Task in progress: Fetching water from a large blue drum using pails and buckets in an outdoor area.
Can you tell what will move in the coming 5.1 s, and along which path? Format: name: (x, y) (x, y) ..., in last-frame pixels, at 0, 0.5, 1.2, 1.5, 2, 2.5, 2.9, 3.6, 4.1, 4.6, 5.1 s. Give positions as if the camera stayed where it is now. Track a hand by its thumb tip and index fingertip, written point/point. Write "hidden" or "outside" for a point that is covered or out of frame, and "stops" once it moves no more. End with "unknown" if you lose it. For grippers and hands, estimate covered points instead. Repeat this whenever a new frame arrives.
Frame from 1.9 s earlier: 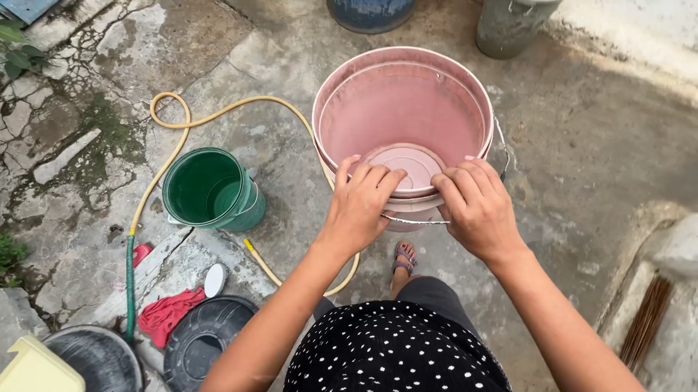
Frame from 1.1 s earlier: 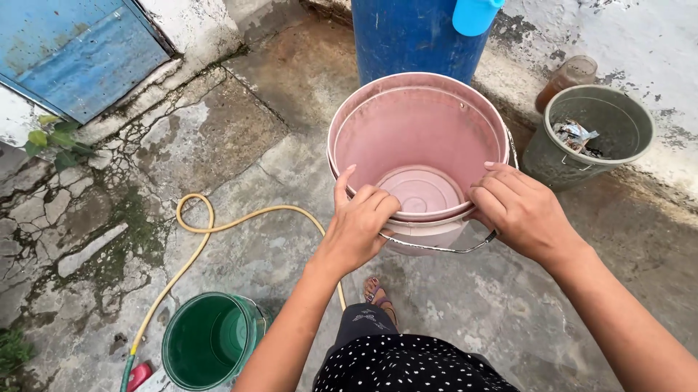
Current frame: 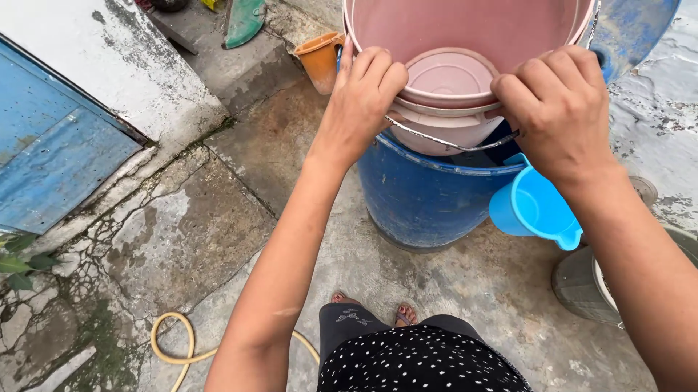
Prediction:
pink bucket with wire handle: (464, 60) (415, 111) (442, 162) (437, 171) (433, 185) (431, 182) (425, 180) (419, 170) (408, 146) (408, 131) (410, 142)
left hand: (399, 116)/(403, 77) (395, 153)/(372, 147) (396, 154)/(379, 168) (388, 159)/(373, 173) (380, 158)/(373, 170) (377, 161)/(371, 169) (382, 163)/(366, 178) (388, 156)/(370, 163) (397, 158)/(370, 148) (390, 139)/(372, 139) (398, 153)/(398, 150)
right hand: (504, 93)/(510, 94) (456, 150)/(442, 136) (444, 162)/(432, 133) (436, 168)/(424, 139) (428, 172)/(418, 144) (426, 171)/(416, 144) (425, 177)/(417, 149) (430, 177)/(429, 150) (436, 164)/(434, 144) (398, 153)/(407, 142) (436, 136)/(454, 131)

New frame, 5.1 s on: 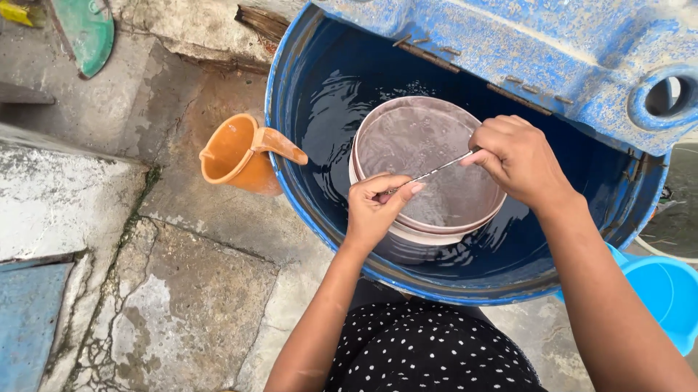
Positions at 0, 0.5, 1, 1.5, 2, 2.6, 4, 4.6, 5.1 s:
pink bucket with wire handle: (428, 174) (446, 192) (430, 240) (561, 289) outside outside outside outside outside
left hand: (415, 189)/(413, 185) (439, 191)/(436, 184) (410, 230)/(409, 220) (604, 205)/(605, 182) outside outside outside outside outside
right hand: (459, 164)/(479, 153) (492, 167)/(498, 164) (478, 219)/(479, 218) (688, 278)/(680, 270) unknown

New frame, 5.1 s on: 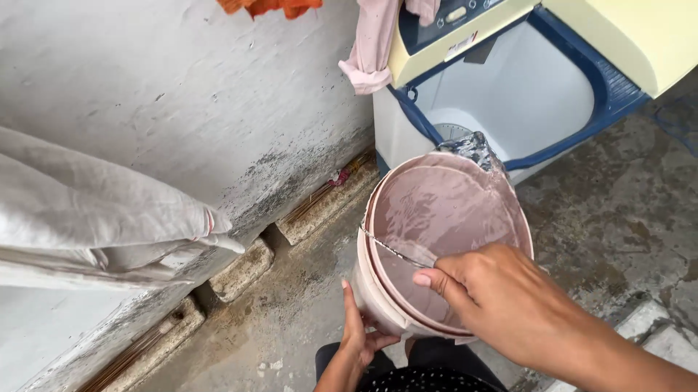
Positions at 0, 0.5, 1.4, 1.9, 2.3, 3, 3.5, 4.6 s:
pink bucket with wire handle: (442, 248) (441, 223) (464, 210) (501, 185) (531, 175) (481, 200) (426, 269) outside
left hand: (342, 284)/(376, 295) (348, 279)/(372, 302) (349, 258)/(382, 290) (365, 228)/(404, 259) (392, 219)/(430, 248) (359, 238)/(385, 262) (322, 248)/(342, 283) outside
right hand: (423, 274)/(452, 295) (440, 172)/(481, 193) (461, 117)/(470, 134) (467, 150)/(486, 171) (493, 132)/(508, 155) (452, 190)/(468, 207) (381, 292)/(390, 306) outside

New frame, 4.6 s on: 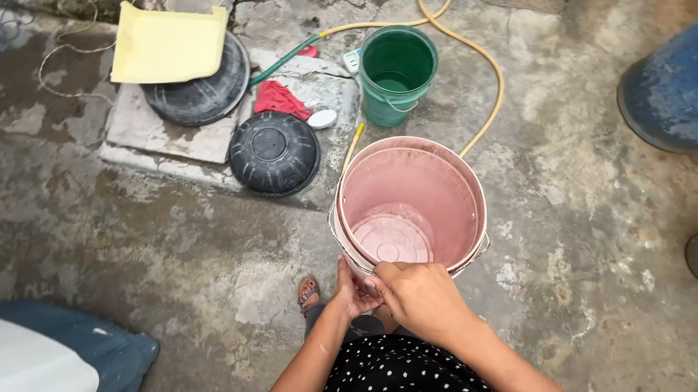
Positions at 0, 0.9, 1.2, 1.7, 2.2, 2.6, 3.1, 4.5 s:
pink bucket with wire handle: (408, 212) (550, 128) (559, 79) (574, 27) (580, 38) (602, 45) (602, 45) hidden
left hand: (339, 256)/(374, 273) (425, 151)/(437, 183) (451, 91)/(461, 123) (528, 48)/(512, 62) (546, 43)/(535, 56) (529, 72)/(509, 73) (461, 154)/(436, 159) (151, 209)/(128, 220)
right hand: (375, 282)/(389, 284) (548, 115)/(544, 124) (588, 31)/(583, 38) (556, 55)/(547, 54) (579, 79)/(570, 87) (551, 74)/(537, 75) (468, 122)/(453, 125) (142, 187)/(120, 191)

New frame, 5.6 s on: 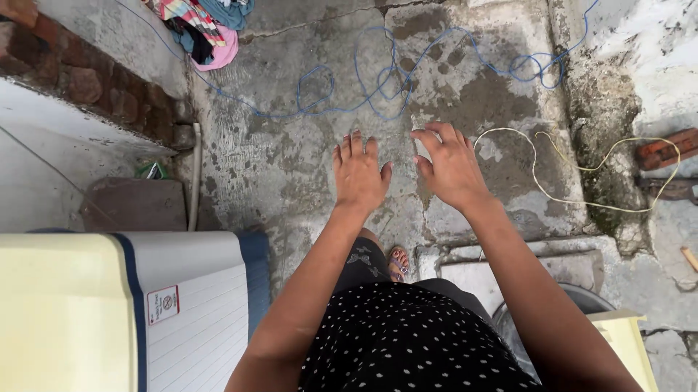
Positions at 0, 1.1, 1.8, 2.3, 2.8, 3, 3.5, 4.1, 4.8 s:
small teal pail with black handle: hidden (416, 139) (416, 139) (468, 320) (411, 312) (393, 297) (354, 377) outside outside
left hand: (389, 164)/(371, 137) (449, 220)/(421, 212) (489, 307)/(474, 309) outside/(491, 382) outside outside outside outside outside
right hand: (419, 161)/(415, 135) (472, 196)/(460, 172) (511, 272)/(524, 257) (504, 317)/(497, 300) (446, 286)/(423, 288) (412, 273)/(383, 270) (362, 379)/outside outside outside

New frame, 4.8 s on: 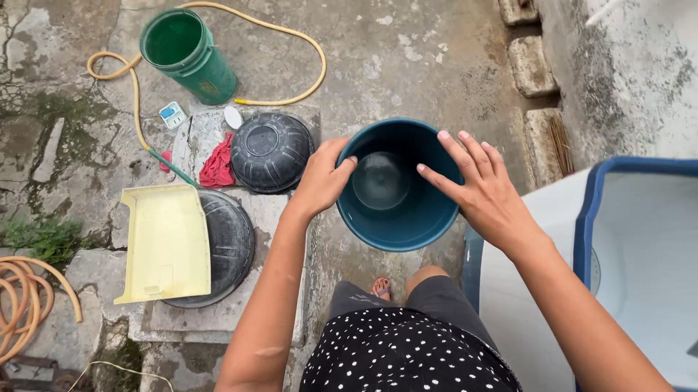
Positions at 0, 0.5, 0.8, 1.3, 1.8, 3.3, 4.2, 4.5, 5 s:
small teal pail with black handle: (397, 185) outside outside outside outside outside outside outside outside
left hand: (353, 160)/(355, 139) outside outside outside outside outside outside outside outside
right hand: (465, 187)/(421, 164) outside outside outside outside outside outside outside outside

